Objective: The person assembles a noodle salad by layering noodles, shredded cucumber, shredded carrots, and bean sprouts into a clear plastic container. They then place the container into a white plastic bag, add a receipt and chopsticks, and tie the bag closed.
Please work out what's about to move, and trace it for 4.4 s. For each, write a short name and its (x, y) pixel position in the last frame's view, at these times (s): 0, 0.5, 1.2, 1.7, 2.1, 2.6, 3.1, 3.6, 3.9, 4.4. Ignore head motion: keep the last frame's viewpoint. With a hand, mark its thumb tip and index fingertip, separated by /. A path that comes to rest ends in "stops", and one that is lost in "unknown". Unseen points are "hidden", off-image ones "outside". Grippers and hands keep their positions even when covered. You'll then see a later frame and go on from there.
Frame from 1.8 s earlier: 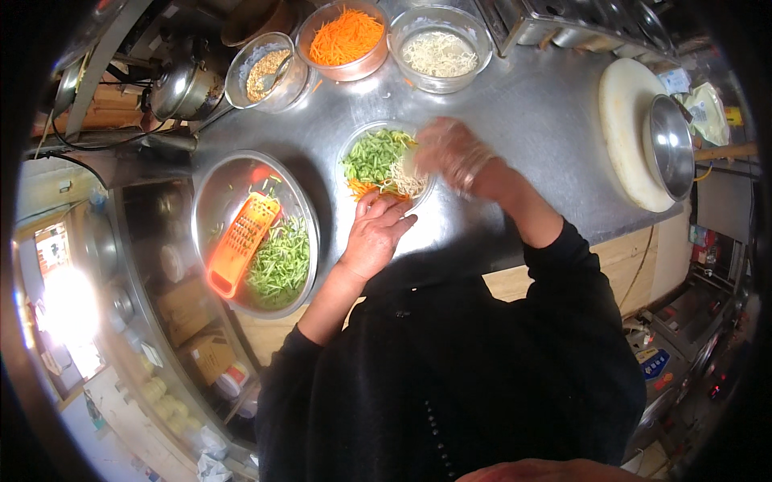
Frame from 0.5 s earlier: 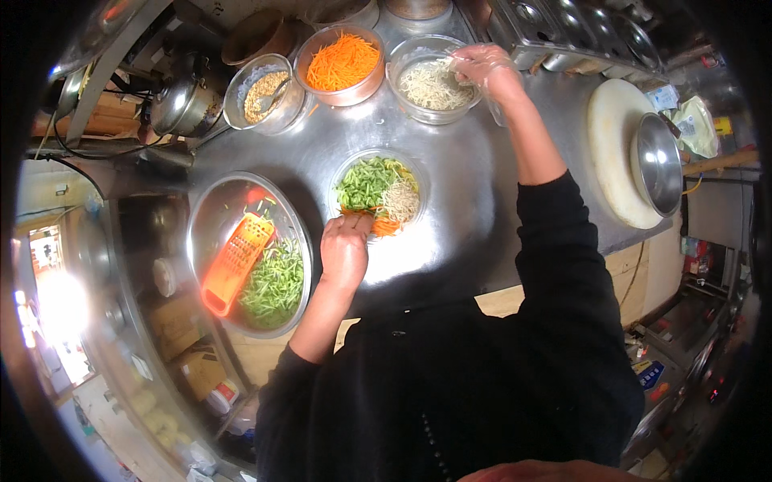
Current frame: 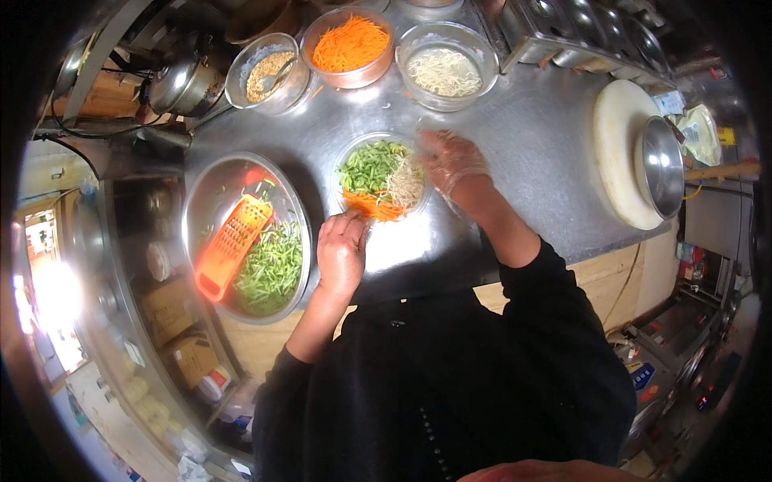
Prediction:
clear plastic container of noodle salad: (382, 177) (382, 177) (382, 177) (380, 178) (387, 205) (347, 341) (277, 446) (274, 472) outside outside
left hand: (365, 230)/(364, 220) (362, 232)/(360, 223) (368, 222)/(350, 197) (358, 223)/(359, 219) (372, 240)/(377, 229) (353, 348)/(355, 352) (302, 431)/(301, 428) (302, 460)/(304, 462) (301, 471)/(302, 473) (297, 481)/(297, 481)
right hand: (426, 155)/(420, 137) (424, 162)/(413, 144) (380, 198)/(361, 179) (363, 209)/(348, 189) (462, 130)/(457, 119) (369, 227)/(367, 223) (232, 395)/(232, 393) (218, 419)/(218, 419) (219, 433)/(219, 433) (223, 452)/(223, 451)

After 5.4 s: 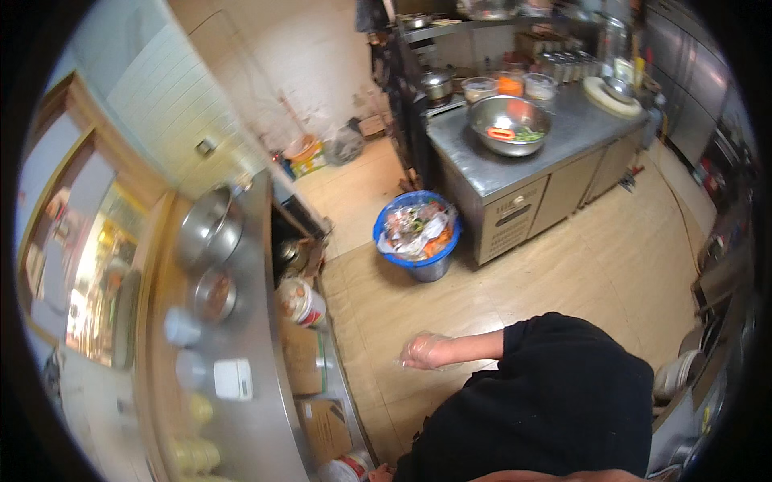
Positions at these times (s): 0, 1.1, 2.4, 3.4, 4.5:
left hand: (387, 446)/(382, 446) (319, 269)/(322, 272) (249, 236)/(257, 235) (298, 294)/(298, 309) (490, 321)/(486, 320)
right hand: (406, 365)/(412, 363) (389, 241)/(393, 243) (265, 211)/(268, 212) (290, 305)/(295, 308) (472, 362)/(480, 348)

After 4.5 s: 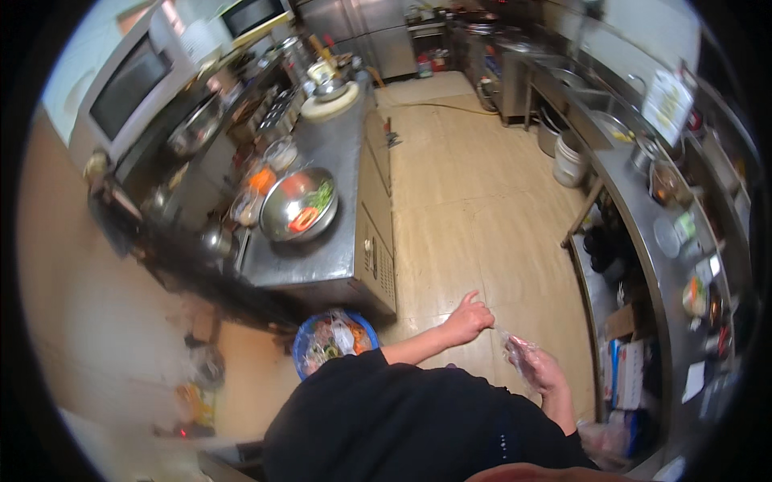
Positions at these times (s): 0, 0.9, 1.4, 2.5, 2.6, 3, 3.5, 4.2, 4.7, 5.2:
left hand: (487, 324)/(485, 328) (323, 426)/(285, 409) outside (239, 447)/(245, 450) (240, 443)/(247, 447) (198, 445)/(203, 448) (209, 461)/(215, 463) outside outside unknown
right hand: (529, 350)/(511, 340) (329, 365)/(331, 367) (236, 424)/(233, 424) (174, 400)/(179, 399) (167, 407)/(172, 404) (164, 411)/(168, 406) (166, 476)/(169, 472) outside outside outside

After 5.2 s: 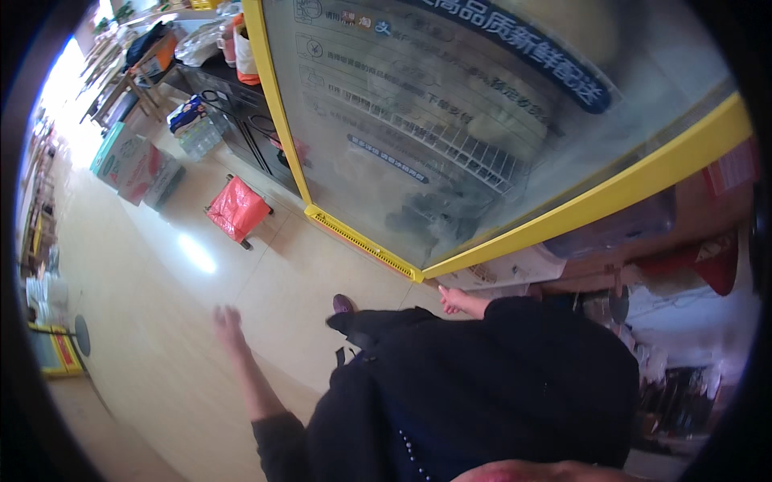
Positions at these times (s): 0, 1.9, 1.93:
yellow-framed glass fridge door: (446, 127) (517, 355) (519, 361)
left hand: (229, 311)/(221, 309) (203, 369)/(172, 285) (204, 374)/(172, 290)
right hand: (437, 286)/(440, 302) (369, 409)/(373, 412) (369, 406)/(372, 409)

